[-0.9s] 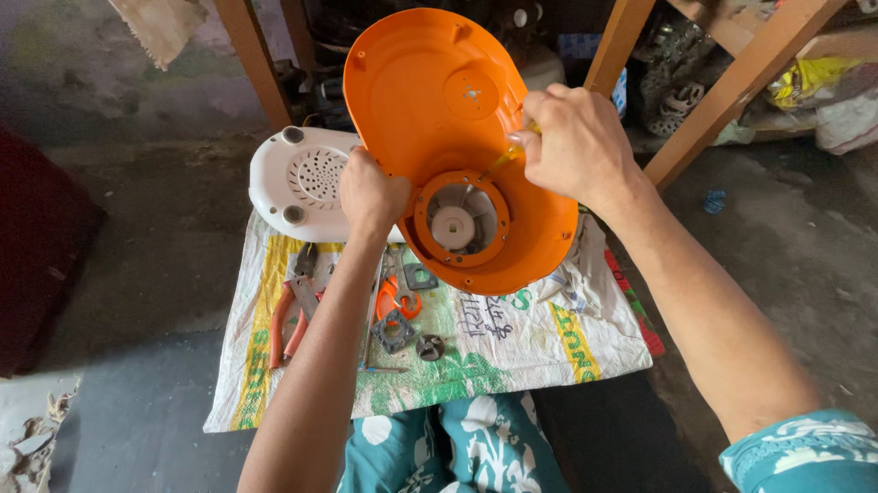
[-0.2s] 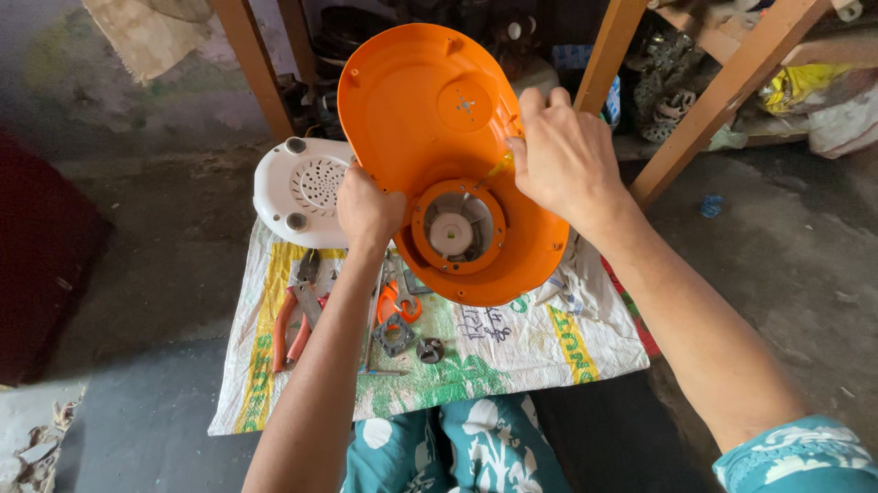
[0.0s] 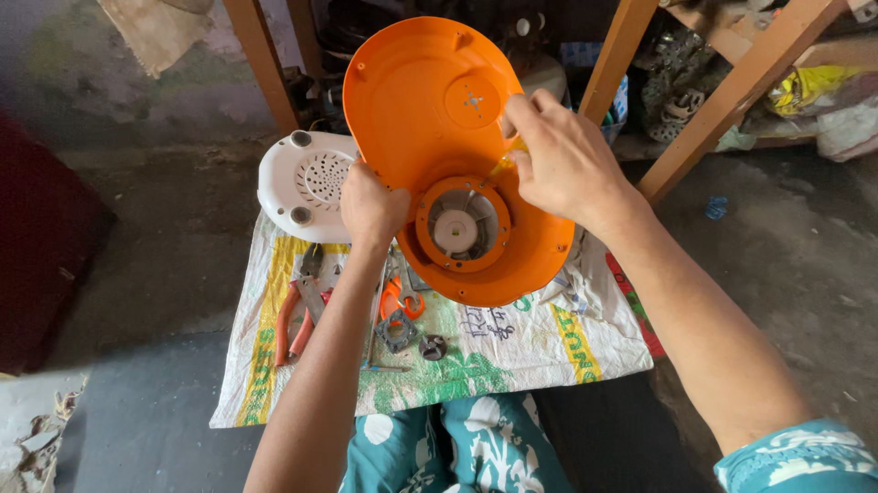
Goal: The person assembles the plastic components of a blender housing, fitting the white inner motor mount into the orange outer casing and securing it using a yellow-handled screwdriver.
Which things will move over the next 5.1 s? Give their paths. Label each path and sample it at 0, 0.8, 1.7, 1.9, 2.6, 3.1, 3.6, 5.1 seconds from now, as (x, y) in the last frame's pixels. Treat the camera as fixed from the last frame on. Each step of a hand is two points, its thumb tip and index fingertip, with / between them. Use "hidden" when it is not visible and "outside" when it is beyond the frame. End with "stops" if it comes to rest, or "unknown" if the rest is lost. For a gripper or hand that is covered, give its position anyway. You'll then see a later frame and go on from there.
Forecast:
orange plastic blender casing: (454, 160) (453, 169) (454, 168) (453, 170) (467, 170) (466, 171) (479, 187) (533, 254)
yellow-handled screwdriver: (505, 162) (483, 245) (486, 258) (482, 261) (469, 264) (485, 266) (469, 263) (527, 181)
left hand: (395, 186)/(379, 172) (389, 184)/(373, 166) (393, 183)/(374, 168) (393, 182)/(374, 169) (404, 174)/(383, 171) (412, 184)/(375, 156) (394, 218)/(383, 174) (450, 180)/(485, 130)
right hand: (520, 153)/(524, 126) (483, 249)/(491, 232) (485, 270)/(500, 253) (481, 271)/(494, 258) (478, 266)/(482, 264) (489, 275)/(493, 268) (480, 266)/(486, 257) (545, 189)/(548, 172)

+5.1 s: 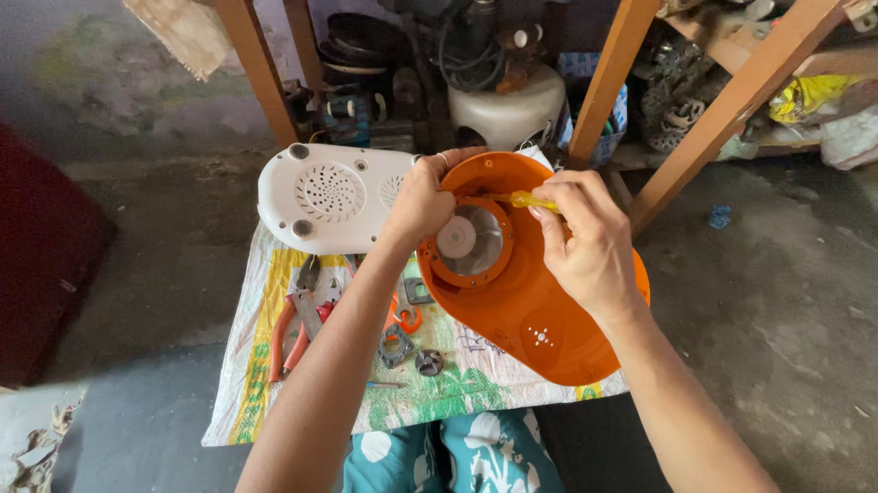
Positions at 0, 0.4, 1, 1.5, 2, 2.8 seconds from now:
yellow-handled screwdriver: (520, 199) (499, 171) (482, 170) (502, 168) (488, 167) (492, 164)
left hand: (445, 196)/(480, 147) (445, 194)/(478, 150) (446, 192)/(474, 148) (450, 179)/(471, 145) (450, 181)/(469, 149) (440, 184)/(459, 149)
right hand: (538, 206)/(540, 190) (511, 165)/(517, 150) (478, 155)/(508, 153) (514, 156)/(532, 145) (496, 153)/(505, 148) (502, 156)/(504, 143)

